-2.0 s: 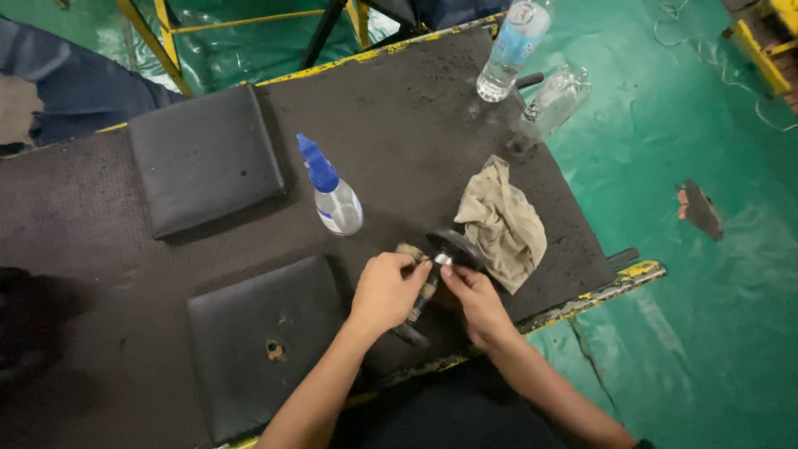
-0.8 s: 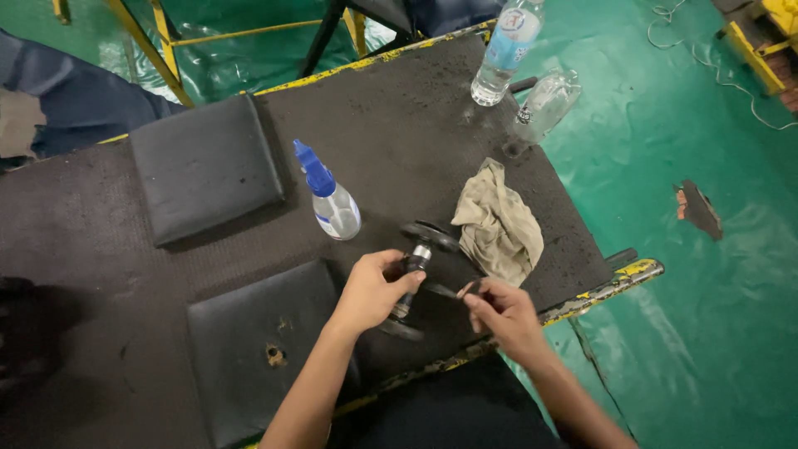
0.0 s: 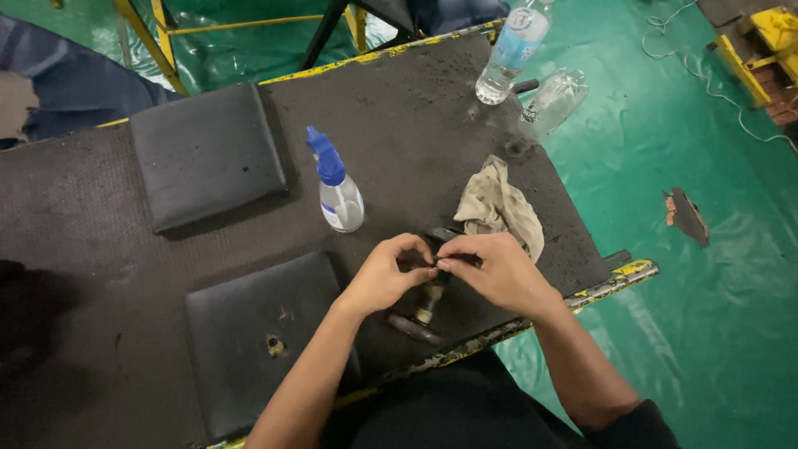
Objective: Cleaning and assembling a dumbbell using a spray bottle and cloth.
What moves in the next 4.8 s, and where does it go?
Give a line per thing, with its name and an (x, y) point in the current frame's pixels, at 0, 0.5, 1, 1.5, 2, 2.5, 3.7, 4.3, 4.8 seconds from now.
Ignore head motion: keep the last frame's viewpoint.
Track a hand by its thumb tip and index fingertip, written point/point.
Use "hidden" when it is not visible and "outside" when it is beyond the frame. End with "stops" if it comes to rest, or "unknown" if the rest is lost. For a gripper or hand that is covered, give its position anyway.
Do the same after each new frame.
small black dumbbell: (431, 291) (430, 289) (428, 285) (427, 285) (429, 286) (428, 288) (421, 281) stops
black rubber strip: (435, 264) (439, 272) (434, 268) (427, 272) (433, 272) (431, 274) (440, 255) (452, 253) (441, 259)
left hand: (434, 274)/(428, 264) (434, 279)/(425, 270) (432, 259)/(425, 251) (416, 262)/(423, 259) (423, 271)/(425, 270) (427, 272)/(423, 272) (424, 265)/(419, 257) (430, 255)/(434, 265) (438, 273)/(420, 259)
right hand: (443, 264)/(443, 255) (449, 279)/(449, 270) (443, 280)/(444, 275) (432, 278)/(438, 271) (438, 279)/(446, 267) (438, 280)/(446, 273) (448, 249)/(448, 253) (463, 257)/(462, 261) (449, 263)/(451, 258)

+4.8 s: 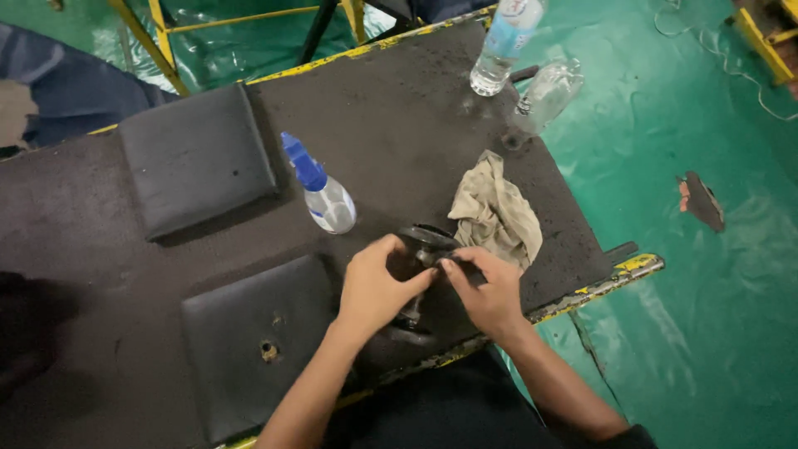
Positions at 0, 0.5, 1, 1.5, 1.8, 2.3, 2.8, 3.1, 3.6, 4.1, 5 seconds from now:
beige cleaning cloth: (496, 213) (496, 213) (496, 213) (496, 213) (496, 213) (496, 213) (496, 213) (496, 213) (496, 213) (496, 213) (411, 249)
black rubber strip: (440, 259) (419, 261) (409, 255) (418, 261) (421, 262) (424, 259) (426, 261) (424, 261) (424, 263) (423, 262) hidden
left hand: (436, 275)/(418, 260) (419, 270)/(418, 259) (405, 253)/(403, 253) (405, 273)/(407, 265) (403, 266)/(410, 263) (422, 275)/(415, 258) (417, 272)/(420, 253) (419, 276)/(418, 256) (416, 272)/(414, 266) (411, 272)/(416, 257) (423, 268)/(428, 264)
right hand: (449, 264)/(451, 259) (431, 274)/(433, 254) (421, 273)/(425, 258) (429, 266)/(432, 257) (432, 266)/(433, 258) (434, 264)/(434, 255) (430, 271)/(433, 257) (433, 267)/(437, 255) (428, 277)/(429, 259) (424, 270)/(433, 261) (407, 263)/(397, 215)

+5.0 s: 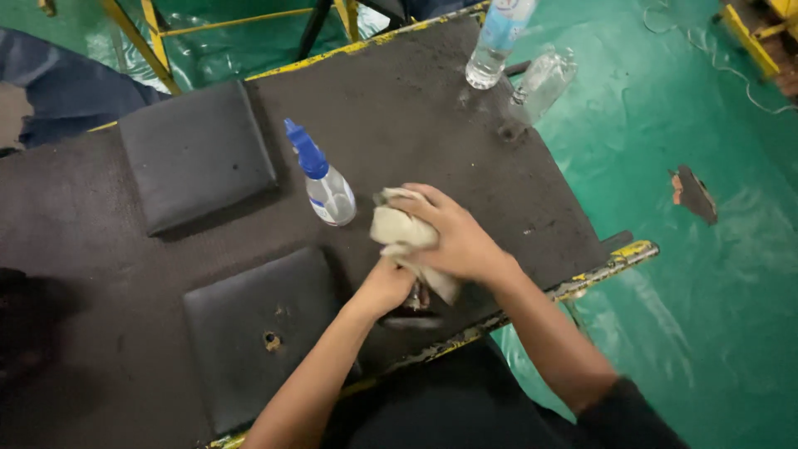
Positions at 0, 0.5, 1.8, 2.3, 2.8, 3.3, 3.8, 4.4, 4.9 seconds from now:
small black dumbbell: (413, 274) (412, 276) (410, 295) (417, 293) (417, 311) (428, 274) (431, 274) (429, 271) (430, 259)
beige cleaning cloth: (409, 237) (428, 208) (479, 284) (465, 257) (477, 277) (458, 229) (459, 256) (468, 244) (489, 225)
left hand: (421, 262)/(426, 258) (428, 268)/(426, 261) (436, 288)/(438, 270) (441, 288)/(452, 291) (441, 285)/(444, 272) (457, 284)/(436, 241) (463, 283)/(446, 245) (462, 266)/(451, 258) (433, 307)/(373, 217)
right hand: (406, 254)/(394, 208) (436, 194)/(434, 207) (458, 274)/(436, 241) (478, 252)/(448, 255) (454, 268)/(445, 266) (465, 254)/(454, 208) (457, 266)/(445, 223) (470, 252)/(461, 214) (485, 232)/(487, 195)

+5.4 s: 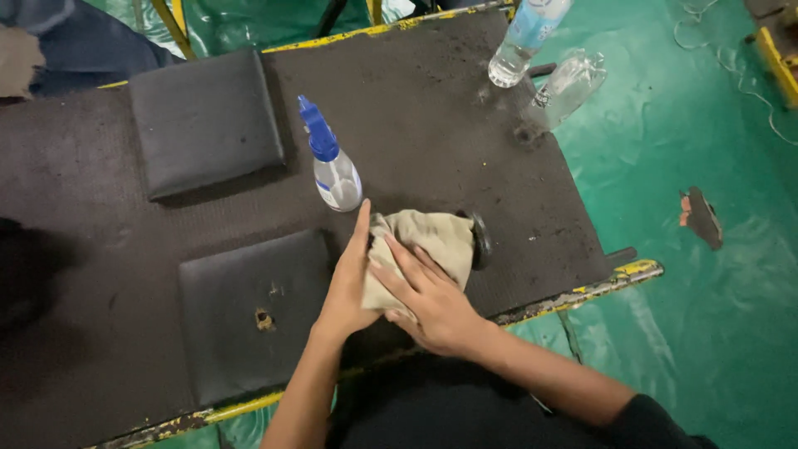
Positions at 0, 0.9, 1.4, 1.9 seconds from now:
small black dumbbell: (430, 249) (421, 251) (452, 244) (457, 268)
beige cleaning cloth: (421, 252) (399, 260) (478, 281) (554, 264)
left hand: (404, 281)/(367, 200) (398, 293)/(369, 206) (460, 282)/(421, 208) (474, 314)/(464, 256)
right hand: (387, 309)/(376, 260) (405, 276)/(400, 240) (453, 254)/(448, 222) (558, 287)/(555, 275)

